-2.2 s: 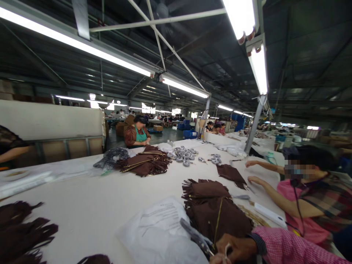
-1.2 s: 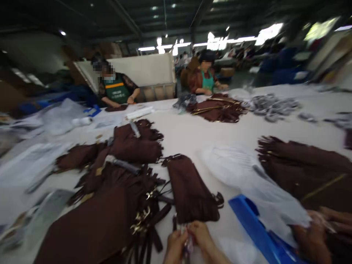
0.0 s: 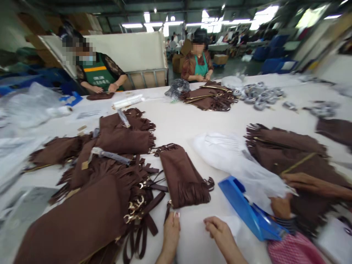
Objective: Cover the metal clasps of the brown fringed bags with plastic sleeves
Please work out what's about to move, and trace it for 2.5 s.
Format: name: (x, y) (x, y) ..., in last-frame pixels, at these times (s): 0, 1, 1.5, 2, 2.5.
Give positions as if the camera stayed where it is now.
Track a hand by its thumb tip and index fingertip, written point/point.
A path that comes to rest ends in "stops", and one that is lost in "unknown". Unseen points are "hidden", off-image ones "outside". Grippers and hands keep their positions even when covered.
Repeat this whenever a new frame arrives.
right hand: (207, 222)/(205, 224) (308, 243)/(302, 247) (286, 235)/(289, 245) (193, 231)/(197, 241) (176, 213)/(182, 219)

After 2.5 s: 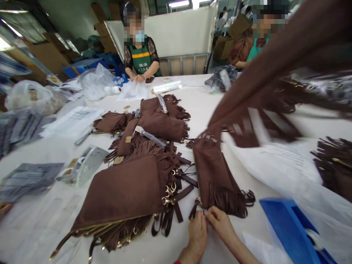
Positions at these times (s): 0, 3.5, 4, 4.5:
brown fringed bag: (217, 176) (225, 183) (223, 185) (227, 187)
long clear plastic sleeve: (202, 216) (254, 257) (231, 262) outside
right hand: (205, 211)/(210, 219) (238, 218)/(235, 210) (216, 232)/(214, 229) (221, 232)/(219, 235)

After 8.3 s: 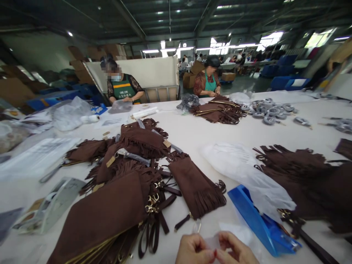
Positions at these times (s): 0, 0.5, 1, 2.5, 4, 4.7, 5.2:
small clear plastic sleeve: (212, 244) (212, 244) hidden (202, 262) outside outside (202, 261)
left hand: (214, 253)/(205, 257) (217, 250)/(209, 254) (181, 228)/(184, 221) (199, 227)/(194, 228) stops

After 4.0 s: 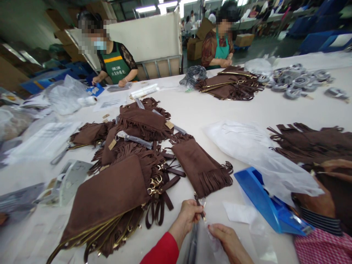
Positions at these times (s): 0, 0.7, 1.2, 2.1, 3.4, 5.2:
small clear plastic sleeve: (207, 239) (206, 238) (206, 236) (208, 237) (206, 231) (197, 212)
left hand: (204, 207)/(199, 208) (205, 207)/(200, 208) (204, 208)/(201, 208) (204, 208)/(200, 207) (207, 206)/(200, 207) (193, 201)/(196, 206)
right hand: (209, 225)/(207, 232) (209, 222)/(208, 230) (209, 222)/(208, 232) (212, 229)/(214, 235) (207, 218)/(204, 223) (196, 203)/(197, 211)

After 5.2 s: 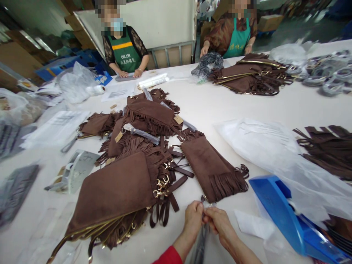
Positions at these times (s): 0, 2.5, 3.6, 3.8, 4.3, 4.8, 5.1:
small clear plastic sleeve: (205, 219) (209, 215) (205, 205) stops
left hand: (200, 205)/(204, 211) (214, 199)/(211, 204) (208, 208)/(210, 202) (209, 206)/(210, 201) (209, 206)/(210, 199) stops
right hand: (204, 208)/(205, 217) (209, 194)/(215, 208) (211, 202)/(212, 210) (212, 201)/(211, 210) (213, 202)/(209, 200) (213, 200)/(210, 203) (212, 201)/(210, 204)

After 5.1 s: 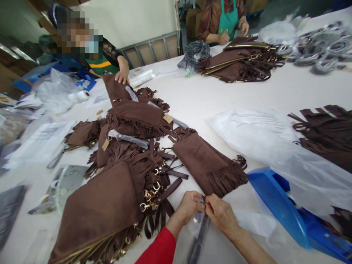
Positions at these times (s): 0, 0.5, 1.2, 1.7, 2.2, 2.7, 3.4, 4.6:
small clear plastic sleeve: (200, 210) (202, 211) (214, 225) (215, 225) (215, 224) (213, 225) (215, 224) (205, 219)
left hand: (205, 208)/(205, 201) (206, 206)/(206, 197) (202, 202)/(208, 203) stops

